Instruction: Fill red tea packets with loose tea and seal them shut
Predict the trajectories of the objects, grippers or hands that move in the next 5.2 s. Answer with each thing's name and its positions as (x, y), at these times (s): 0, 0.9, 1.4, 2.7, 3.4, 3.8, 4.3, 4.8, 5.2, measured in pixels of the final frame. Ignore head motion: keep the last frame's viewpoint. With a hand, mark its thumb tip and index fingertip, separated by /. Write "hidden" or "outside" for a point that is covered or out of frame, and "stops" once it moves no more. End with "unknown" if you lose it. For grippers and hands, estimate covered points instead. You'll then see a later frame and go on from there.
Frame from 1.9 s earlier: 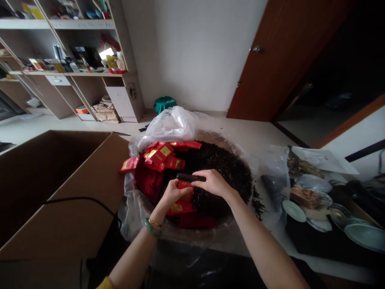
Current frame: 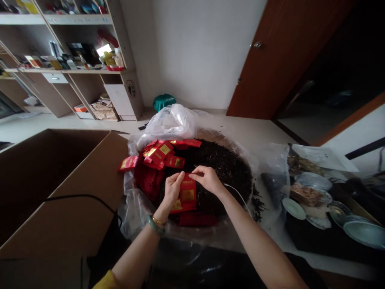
red tea packet with gold label: (188, 192) (176, 147) stops
red tea packet with gold label: (176, 206) (176, 206) (177, 207) (191, 192) (188, 193) (187, 189) stops
left hand: (185, 172)/(183, 183) (183, 151)/(177, 145) (180, 164)/(173, 151) (193, 186)/(192, 191) (191, 187)/(189, 194) (189, 188)/(186, 193) (183, 185)/(183, 186) (183, 190)/(187, 176) (182, 193)/(187, 178)
right hand: (188, 175)/(190, 176) (198, 164)/(198, 159) (185, 214)/(181, 199) (198, 179)/(196, 168) (196, 177)/(195, 178) (189, 185)/(191, 185) (189, 187)/(185, 186) (187, 183)/(182, 185) (187, 180)/(180, 187)

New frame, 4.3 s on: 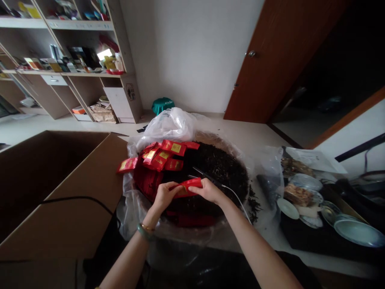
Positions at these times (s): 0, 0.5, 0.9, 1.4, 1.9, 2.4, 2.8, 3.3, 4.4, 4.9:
red tea packet with gold label: (188, 188) (188, 185) (187, 187) (179, 182) (178, 182) (177, 180) (184, 181) (182, 183) stops
left hand: (182, 186)/(182, 187) (182, 191)/(186, 177) (181, 194)/(186, 179) (179, 187)/(177, 176) (180, 186)/(177, 176) (180, 186)/(175, 174) (185, 188)/(182, 176) (186, 187)/(182, 175) (183, 183)/(177, 175) (183, 184)/(178, 174)
right hand: (188, 188)/(184, 186) (186, 184)/(181, 186) (185, 180)/(179, 187) (192, 179)/(189, 182) (189, 203)/(184, 186) (190, 186)/(187, 179) (193, 171)/(195, 166) (189, 176)/(184, 170) (186, 201)/(184, 186) (192, 188)/(187, 182)

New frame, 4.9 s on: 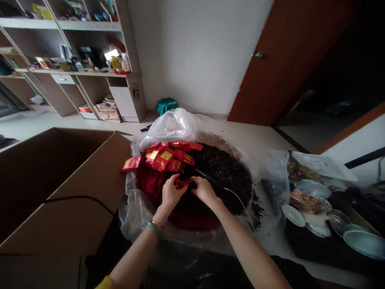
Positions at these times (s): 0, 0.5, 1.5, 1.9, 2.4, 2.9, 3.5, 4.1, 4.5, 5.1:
red tea packet with gold label: (182, 183) (186, 183) (186, 184) (185, 185) (186, 186) (185, 185) (188, 186) (189, 189) (193, 194) (188, 192)
left hand: (186, 185)/(180, 175) (190, 188)/(185, 175) (190, 188)/(186, 176) (190, 188)/(183, 175) (190, 190)/(182, 173) (181, 186)/(182, 181) (189, 183)/(186, 175) (188, 176)/(183, 178) (193, 180)/(192, 180) (196, 185)/(194, 183)
right hand: (195, 189)/(189, 183) (197, 176)/(192, 170) (192, 179)/(190, 184) (189, 184)/(188, 184) (192, 191)/(189, 186) (191, 186)/(190, 187) (192, 178)/(188, 178) (192, 177)/(196, 176) (193, 178)/(194, 174) (200, 171)/(196, 171)

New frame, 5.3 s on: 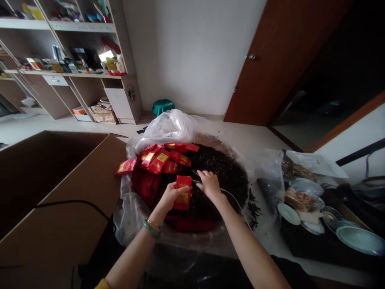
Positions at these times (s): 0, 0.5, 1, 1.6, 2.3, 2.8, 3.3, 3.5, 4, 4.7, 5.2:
black handheld heat sealer: (200, 177) (201, 170) (193, 181) (192, 181) (192, 180) (204, 178) (207, 180) (208, 181) (214, 186) stops
red tea packet with gold label: (183, 193) (180, 191) (185, 198) (185, 198) (185, 195) (183, 192) (189, 196) (188, 189) (169, 146) stops
red tea packet with gold label: hidden hidden hidden hidden hidden hidden hidden hidden (194, 221) (181, 212) (185, 191)
left hand: (190, 186)/(189, 185) (188, 186)/(187, 185) (195, 191)/(194, 191) (194, 191)/(192, 191) (191, 184)/(190, 183) (184, 177)/(183, 182) (184, 177)/(187, 182) (191, 187)/(190, 184) (183, 166)/(176, 157) (185, 181)/(184, 177) (185, 185)/(186, 185)
right hand: (199, 182)/(197, 171) (198, 179)/(197, 167) (193, 187)/(190, 180) (193, 187)/(190, 179) (193, 185)/(190, 179) (207, 183)/(204, 173) (189, 178)/(190, 182) (193, 172)/(192, 176) (190, 206)/(190, 202) (188, 207)/(185, 210) (189, 186)/(185, 174)

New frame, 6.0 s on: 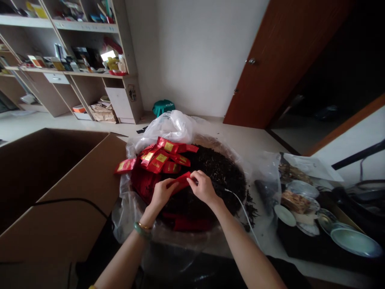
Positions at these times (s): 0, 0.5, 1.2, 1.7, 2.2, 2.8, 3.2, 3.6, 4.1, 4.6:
left hand: (179, 183)/(179, 180) (183, 188)/(183, 174) (181, 192)/(184, 180) (181, 190)/(180, 181) (185, 192)/(182, 180) (182, 189)/(178, 178) (186, 191)/(183, 178) stops
right hand: (188, 179)/(188, 182) (185, 180)/(184, 181) (182, 183)/(182, 190) (190, 196)/(189, 195) (187, 210)/(183, 193) (188, 197)/(183, 189) (195, 171)/(198, 168) (189, 177)/(190, 172) (187, 184)/(184, 180) (188, 183)/(184, 177)

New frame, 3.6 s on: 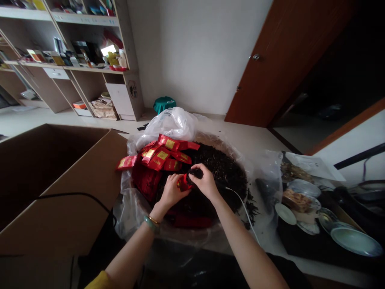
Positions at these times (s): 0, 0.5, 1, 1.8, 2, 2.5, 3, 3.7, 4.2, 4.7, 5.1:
red tea packet with gold label: (185, 182) (184, 184) (184, 183) (182, 183) (184, 183) (183, 183) (183, 182) (185, 187) (184, 190) (184, 195) (185, 196)
left hand: (188, 189)/(185, 177) (185, 189)/(185, 178) (186, 189)/(186, 177) (184, 188)/(183, 177) (186, 188)/(184, 177) (184, 186)/(184, 178) (182, 186)/(183, 175) (190, 186)/(187, 179) (185, 175)/(186, 176) (195, 187)/(191, 186) (197, 196)/(191, 189)
right hand: (190, 174)/(192, 170) (188, 181)/(185, 177) (189, 180)/(186, 174) (186, 186)/(186, 188) (188, 181)/(188, 183) (185, 181)/(184, 182) (183, 188)/(184, 185) (189, 178)/(187, 173) (189, 177)/(189, 177) (188, 180)/(188, 181) (185, 181)/(186, 181)

